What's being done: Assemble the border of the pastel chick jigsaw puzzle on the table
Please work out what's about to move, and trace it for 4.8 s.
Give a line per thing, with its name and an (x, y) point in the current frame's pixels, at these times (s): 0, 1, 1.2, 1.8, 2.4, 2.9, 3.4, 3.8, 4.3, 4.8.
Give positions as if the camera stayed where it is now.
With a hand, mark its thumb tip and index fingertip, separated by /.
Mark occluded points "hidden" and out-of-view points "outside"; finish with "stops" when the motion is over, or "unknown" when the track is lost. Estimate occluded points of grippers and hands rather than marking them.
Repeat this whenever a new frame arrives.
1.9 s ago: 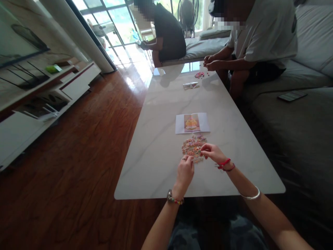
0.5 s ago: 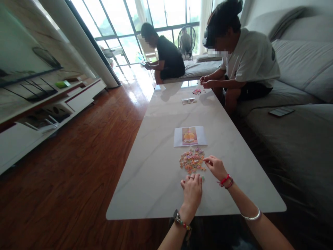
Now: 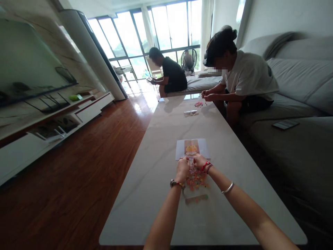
small pastel jigsaw piece: hidden (203, 179) (210, 201) (208, 199) hidden hidden hidden hidden hidden hidden
left hand: (188, 161)/(190, 160) (204, 190)/(205, 192) (199, 216)/(201, 208) (205, 211)/(208, 200) (205, 210)/(208, 200) (194, 188)/(198, 186) (185, 159)/(186, 156) (187, 157)/(188, 154) (185, 160)/(186, 157) (185, 168)/(186, 165)
right hand: (194, 163)/(193, 165) (205, 183)/(203, 181) (213, 205)/(210, 201) (209, 197)/(208, 193) (213, 208)/(206, 201) (210, 172)/(207, 171) (196, 156)/(194, 156) (197, 157)/(195, 157) (199, 159)/(197, 159) (194, 168)/(193, 168)

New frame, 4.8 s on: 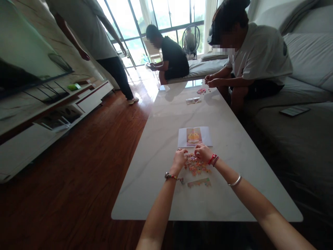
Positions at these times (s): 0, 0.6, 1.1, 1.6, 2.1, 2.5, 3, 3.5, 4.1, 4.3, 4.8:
left hand: (187, 156)/(188, 153) (184, 154)/(186, 152) (188, 153)/(189, 154) (181, 158)/(188, 154) (186, 161)/(190, 158) (189, 163)/(193, 158) (189, 164)/(196, 160) (187, 167)/(195, 161) (185, 168)/(195, 160) (184, 168)/(193, 160) (183, 165)/(189, 159)
right hand: (195, 155)/(195, 156) (203, 151)/(200, 150) (207, 150)/(204, 150) (208, 155)/(205, 154) (197, 160)/(196, 160) (203, 158)/(199, 156) (206, 153)/(203, 152) (208, 154)/(203, 152) (198, 161)/(195, 161) (198, 162)/(195, 161) (203, 158)/(199, 157)

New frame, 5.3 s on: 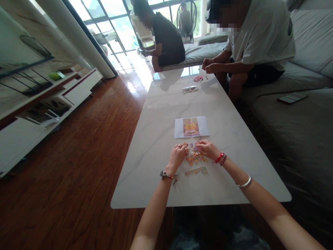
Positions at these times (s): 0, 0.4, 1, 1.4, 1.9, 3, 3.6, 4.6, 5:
left hand: (185, 151)/(188, 148) (182, 151)/(184, 150) (182, 151)/(185, 145) (180, 153)/(182, 147) (183, 158)/(187, 153) (190, 153)/(193, 152) (193, 151)/(192, 151) (195, 161)/(194, 158) (194, 162)/(194, 160)
right hand: (198, 150)/(195, 149) (200, 145)/(199, 144) (206, 145)/(204, 146) (203, 147)/(200, 147) (200, 151)/(198, 149) (196, 157)/(195, 156) (196, 156)/(195, 156) (196, 153)/(195, 153) (196, 150)/(196, 152)

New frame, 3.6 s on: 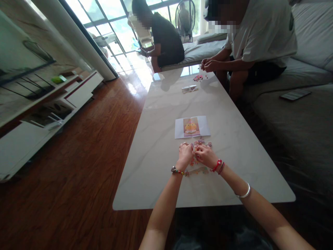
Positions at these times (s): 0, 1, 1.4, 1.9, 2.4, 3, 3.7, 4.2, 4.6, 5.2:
small pastel jigsaw piece: hidden hidden hidden hidden hidden (193, 149) (204, 179) (201, 175) (203, 174) (203, 172)
left hand: (193, 151)/(192, 151) (196, 161)/(195, 158) (195, 162)/(195, 160) (202, 169)/(201, 160) (189, 151)/(190, 150) (192, 152)/(191, 152) (203, 183)/(201, 177) (200, 177)/(199, 176) (201, 176)/(201, 173) (201, 174)/(202, 174)

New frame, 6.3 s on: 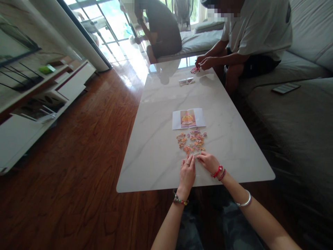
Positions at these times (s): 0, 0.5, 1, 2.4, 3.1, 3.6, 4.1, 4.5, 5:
left hand: (193, 166)/(196, 157) (193, 166)/(196, 157) (191, 162)/(192, 154) (194, 164)/(198, 158) (195, 166)/(199, 157) (188, 157)/(190, 148) (191, 161)/(194, 156) (177, 149)/(178, 146) (179, 140)/(178, 139)
right hand: (198, 159)/(197, 161) (200, 159)/(198, 159) (204, 150)/(203, 149) (202, 157)/(202, 158) (204, 162)/(198, 156) (208, 145)/(205, 144) (209, 148)/(207, 147) (206, 145)/(205, 141) (206, 145)/(204, 143)

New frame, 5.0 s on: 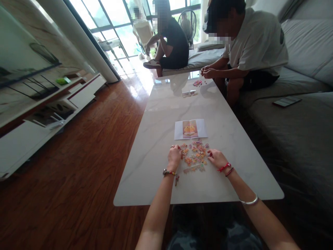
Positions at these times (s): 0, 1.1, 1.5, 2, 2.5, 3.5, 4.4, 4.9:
small pastel jigsaw piece: (208, 154) (204, 169) (203, 172) (206, 170) (204, 169) (205, 174) stops
left hand: (181, 151)/(180, 150) (198, 177)/(200, 168) (199, 180)/(202, 171) (199, 179)/(201, 170) (199, 179)/(203, 170) (198, 179)/(204, 171) (182, 158)/(184, 152) (178, 148)/(179, 146)
right hand: (209, 157)/(207, 154) (206, 172)/(204, 172) (205, 175)/(203, 173) (206, 171)/(206, 172) (204, 170)/(205, 172) (213, 184)/(204, 175) (206, 153)/(203, 152) (190, 146)/(188, 145)

